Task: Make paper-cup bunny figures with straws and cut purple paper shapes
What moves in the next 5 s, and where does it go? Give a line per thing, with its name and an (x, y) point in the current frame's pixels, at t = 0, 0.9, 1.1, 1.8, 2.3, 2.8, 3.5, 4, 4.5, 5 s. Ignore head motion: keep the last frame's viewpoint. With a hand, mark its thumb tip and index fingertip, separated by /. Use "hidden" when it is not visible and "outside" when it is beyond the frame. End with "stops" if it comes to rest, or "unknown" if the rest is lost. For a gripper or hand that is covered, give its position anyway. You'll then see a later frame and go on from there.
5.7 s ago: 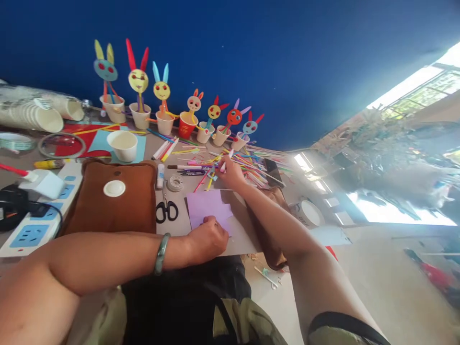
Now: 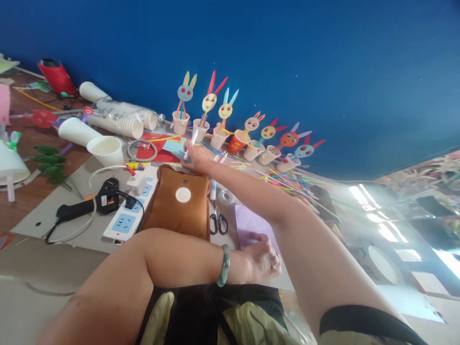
white marker with pink end: (192, 142) (215, 136) (237, 149) (365, 241) (374, 293) (366, 285) (365, 263) (359, 261) (356, 261) (345, 255)
light blue paper sheet: (176, 149) (185, 141) (199, 152) (307, 212) (330, 239) (310, 237) (303, 220) (297, 223) (294, 222) (289, 223)
right hand: (184, 161)/(183, 151) (199, 149)/(202, 143) (217, 159)/(227, 155) (320, 229)/(347, 238) (336, 259)/(362, 274) (319, 259)/(341, 271) (317, 239)/(332, 249) (315, 242)/(328, 248) (315, 243)/(326, 249) (305, 241)/(318, 247)

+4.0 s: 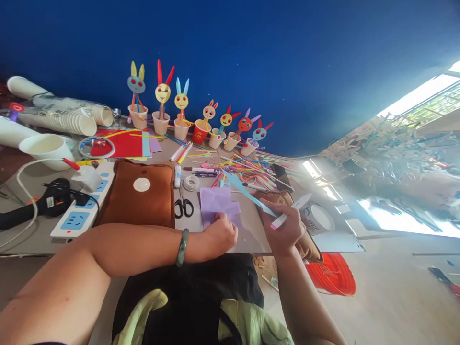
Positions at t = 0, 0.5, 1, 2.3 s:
white marker with pink end: (290, 212) (288, 213) (282, 210) (180, 145)
light blue paper sheet: (245, 192) (243, 191) (239, 193) (146, 138)
right hand: (262, 206)/(271, 208) (261, 206)/(270, 209) (254, 206)/(265, 209) (174, 162)/(167, 155)

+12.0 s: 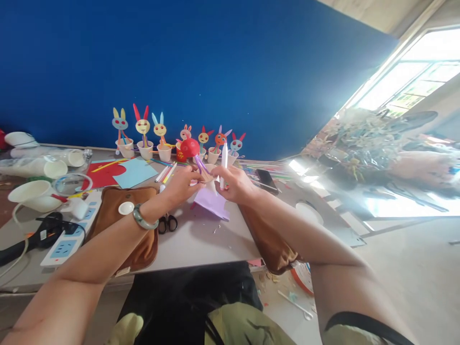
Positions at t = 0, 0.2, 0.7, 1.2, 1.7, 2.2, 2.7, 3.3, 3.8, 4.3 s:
white marker with pink end: (224, 165) (246, 154) (214, 223) (206, 221) stops
red bunny cup figure with purple straws: (206, 173) (201, 170) (192, 160) (190, 158) (189, 153) (187, 146) (185, 141) (183, 138) (196, 148) (197, 151)
black-handled scissors: (167, 220) (167, 220) (167, 220) (167, 220) (165, 214) (175, 216) (187, 212) (223, 189) (222, 178) (221, 179)
left hand: (202, 183)/(204, 182) (194, 174)/(193, 175) (188, 164)/(184, 168) (186, 161)/(183, 164) (185, 156)/(182, 159) (178, 151)/(177, 154) (175, 148)/(172, 151) (172, 144)/(173, 148) (184, 153)/(183, 158) (186, 155)/(183, 162)
right hand: (218, 183)/(212, 176) (228, 172)/(228, 163) (205, 223)/(212, 210) (197, 191)/(195, 189) (158, 232)/(163, 224) (178, 220)/(179, 213) (192, 217)/(195, 214) (216, 199)/(223, 194) (218, 186)/(223, 181) (218, 185)/(223, 185)

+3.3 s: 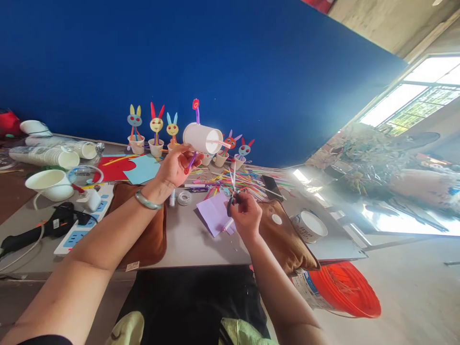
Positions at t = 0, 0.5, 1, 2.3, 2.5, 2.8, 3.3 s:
red bunny cup figure with purple straws: (202, 139) (213, 150) (214, 153) (212, 154) (213, 154) (214, 155) (207, 149)
black-handled scissors: (234, 192) (233, 181) (233, 182) (229, 183) (230, 183) (231, 183) (233, 187)
left hand: (191, 144)/(191, 148) (202, 154)/(199, 159) (204, 156)/(199, 162) (203, 156)/(198, 161) (203, 157)/(199, 160) (204, 158)/(200, 162) (200, 152)/(194, 156)
right hand: (227, 202)/(233, 197) (229, 188)/(234, 185) (230, 187)/(234, 188) (226, 189)/(231, 188) (226, 189)/(232, 189) (226, 188)/(232, 190) (225, 194)/(230, 195)

